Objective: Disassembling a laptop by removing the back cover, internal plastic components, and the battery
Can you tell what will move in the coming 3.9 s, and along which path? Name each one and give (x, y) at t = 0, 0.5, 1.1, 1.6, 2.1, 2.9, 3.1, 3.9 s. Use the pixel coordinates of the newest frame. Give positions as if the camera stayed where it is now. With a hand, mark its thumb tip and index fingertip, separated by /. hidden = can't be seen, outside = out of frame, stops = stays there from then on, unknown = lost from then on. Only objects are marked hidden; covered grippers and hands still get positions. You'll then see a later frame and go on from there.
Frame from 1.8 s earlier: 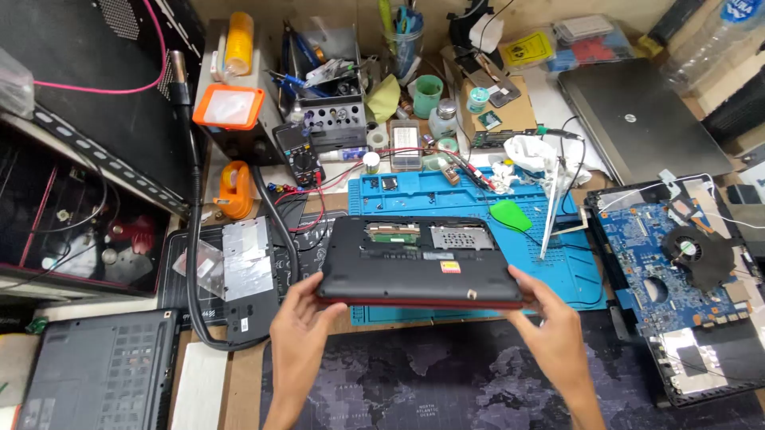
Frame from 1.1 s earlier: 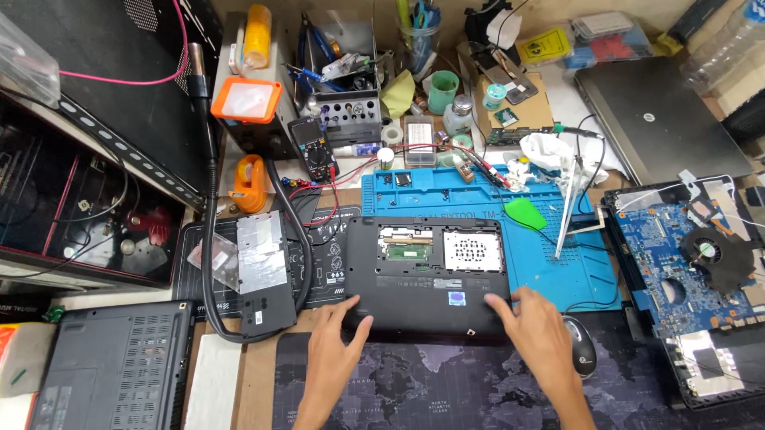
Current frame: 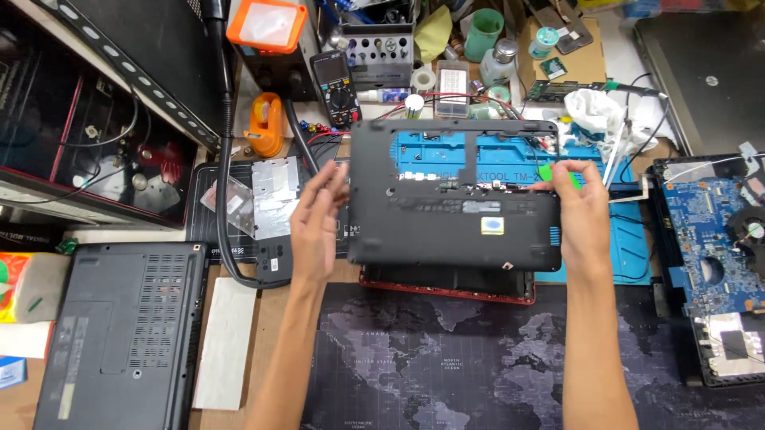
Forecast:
black laptop back cover: (454, 197) (523, 172) (505, 182) (492, 193) (465, 223) (454, 240) (458, 242) (451, 244)
left hand: (327, 191)/(332, 165) (320, 232)/(327, 220) (364, 261)/(368, 243) (370, 269)/(367, 246) (348, 243)/(366, 228) (366, 238)/(363, 223) (364, 234)/(365, 223) (364, 232)/(366, 226)
right hand: (556, 169)/(558, 167) (629, 187)/(629, 195) (608, 188)/(609, 195) (591, 193)/(590, 203) (566, 210)/(567, 208) (539, 219)/(540, 223) (545, 214)/(543, 215) (532, 226)/(530, 227)

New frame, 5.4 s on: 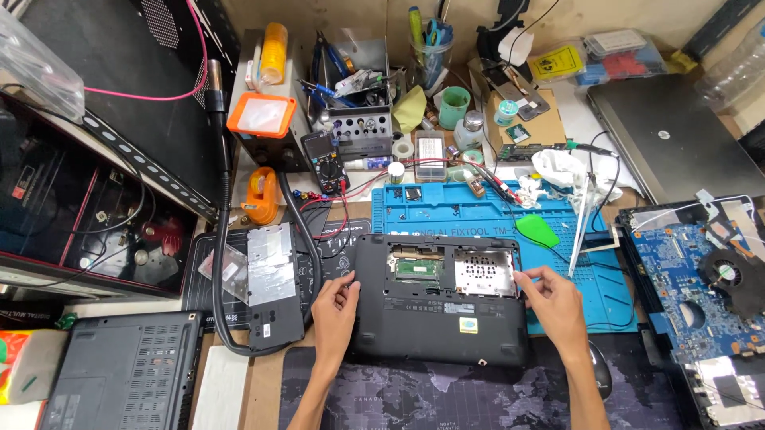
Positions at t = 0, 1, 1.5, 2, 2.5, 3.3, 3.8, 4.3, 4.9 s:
left hand: (355, 285)/(356, 272) (352, 280)/(357, 281) (357, 282)/(358, 281) (357, 283)/(358, 281) (356, 280)/(358, 278) (356, 276)/(356, 271) (353, 276)/(359, 254) (395, 267)/(373, 239) (405, 267)/(391, 235)
right hand: (517, 276)/(519, 285) (518, 263)/(518, 246) (519, 281)/(519, 279) (519, 281)/(519, 282) (517, 280)/(516, 282) (519, 276)/(520, 268) (524, 262)/(527, 250) (525, 274)/(528, 268) (507, 264)/(514, 244)

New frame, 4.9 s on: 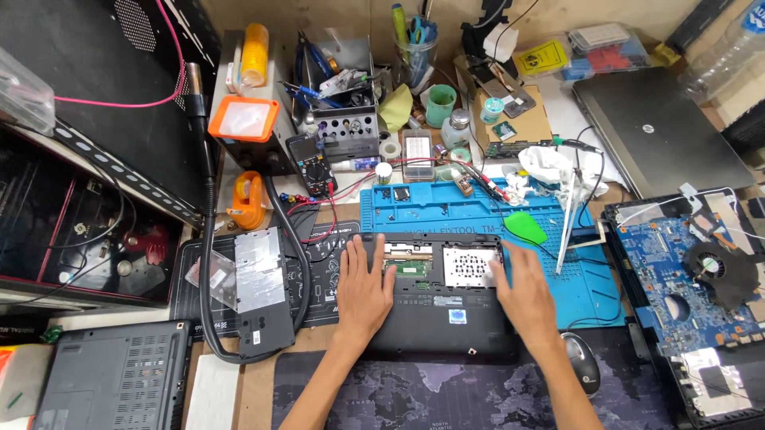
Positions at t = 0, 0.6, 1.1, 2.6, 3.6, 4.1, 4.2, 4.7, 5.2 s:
black laptop back cover: (433, 295) (424, 295) (423, 294) (435, 273) (434, 239) (438, 237) stops
red and black laptop body: (432, 295) (432, 295) (432, 295) (435, 284) (434, 250) (438, 245) stops
left hand: (394, 268)/(379, 236) (391, 269)/(385, 238) (381, 276)/(370, 251) (361, 307)/(361, 284) (362, 249)/(378, 233) (368, 244)/(378, 231) (369, 246)/(378, 232) (371, 239)/(377, 226) (370, 245)/(377, 233)
right hand: (495, 262)/(501, 242) (450, 260)/(456, 241) (437, 272)/(449, 246) (491, 319)/(493, 290) (423, 254)/(432, 238) (582, 210)/(522, 239) (590, 216)/(528, 241) (602, 228)/(534, 236) (579, 228)/(524, 239)

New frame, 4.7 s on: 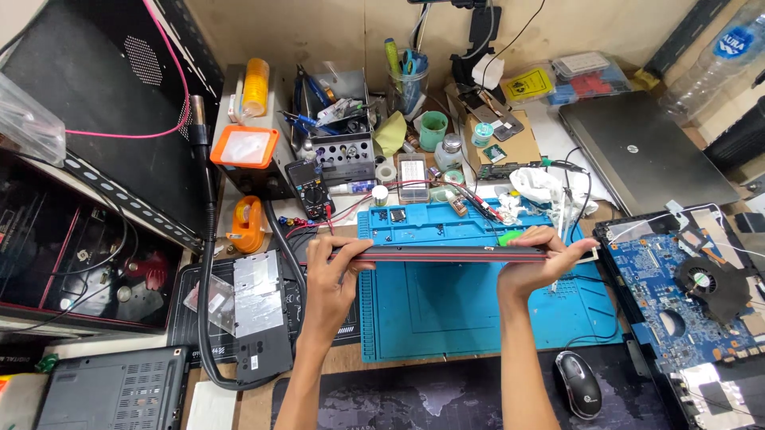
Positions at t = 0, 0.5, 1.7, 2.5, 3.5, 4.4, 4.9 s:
black laptop back cover: (440, 251) (438, 254) (442, 258) (436, 256) (433, 288) (431, 303) (429, 281)
red and black laptop body: (440, 257) (439, 261) (442, 268) (436, 266) (433, 295) (431, 307) (429, 269)
left hand: (368, 258)/(373, 245) (367, 264)/(373, 252) (365, 271)/(373, 252) (355, 267)/(356, 249) (320, 308)/(342, 276) (355, 292)/(351, 289) (336, 295)/(339, 276)
right hand: (590, 243)/(526, 253) (570, 244)/(517, 255) (549, 242)/(505, 255) (545, 239)/(501, 252) (514, 297)/(501, 300) (508, 316)/(522, 307) (490, 304)/(491, 280)

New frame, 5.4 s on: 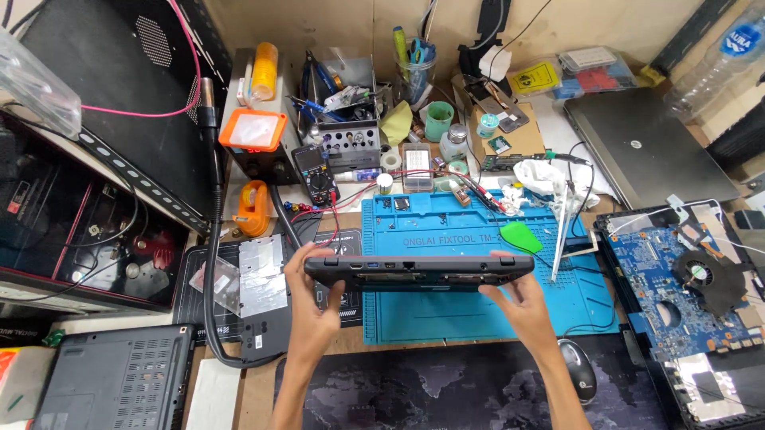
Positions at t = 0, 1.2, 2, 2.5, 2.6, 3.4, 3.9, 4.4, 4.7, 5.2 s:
black laptop back cover: (418, 272) (422, 274) (415, 278) (420, 282) (421, 280) (406, 247) (416, 272) (418, 280) stops
red and black laptop body: (418, 265) (422, 266) (415, 270) (420, 275) (421, 273) (406, 247) (416, 272) (418, 280) stops
left hand: (346, 289)/(314, 244) (400, 281)/(373, 264) (352, 286)/(304, 286) (350, 290)/(323, 262) (352, 289)/(324, 261) (333, 272)/(328, 253) (338, 279)/(337, 284) (343, 276)/(340, 264) (350, 277)/(339, 261) (349, 277)/(336, 253)
right hand: (484, 287)/(491, 253) (559, 250)/(498, 263) (533, 274)/(499, 273) (532, 278)/(495, 278) (531, 283)/(516, 258) (479, 243)/(485, 263) (495, 245)/(497, 239) (493, 242)/(486, 242) (485, 246)/(485, 240) (485, 249)/(488, 236)

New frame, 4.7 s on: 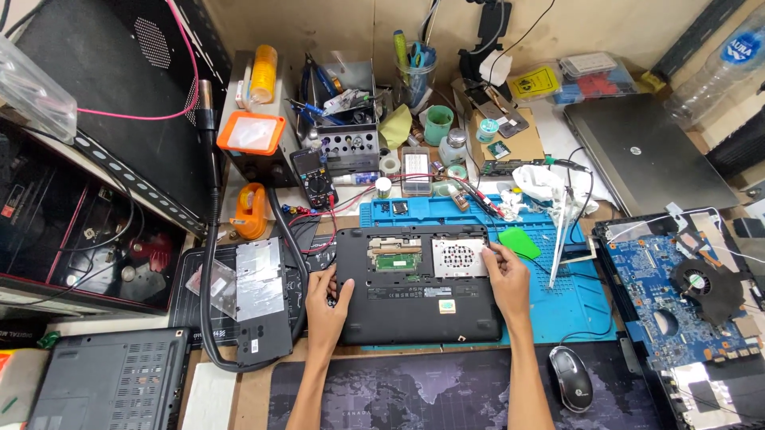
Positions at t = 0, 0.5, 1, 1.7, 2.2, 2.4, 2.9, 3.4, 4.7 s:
left hand: (349, 280)/(339, 264) (348, 280)/(336, 256) (350, 280)/(333, 253) (350, 281)/(337, 256) (350, 282)/(340, 258) (351, 282)/(339, 259) (346, 256)/(348, 237) (345, 254)/(352, 240) (347, 256)/(353, 242)
right hand: (486, 251)/(486, 245) (486, 254)/(489, 241) (492, 252)/(494, 240) (490, 258)/(492, 245) (490, 259)/(489, 250) (489, 259)/(489, 251) (489, 255)/(490, 243) (370, 219)/(360, 201) (409, 201)/(411, 172)

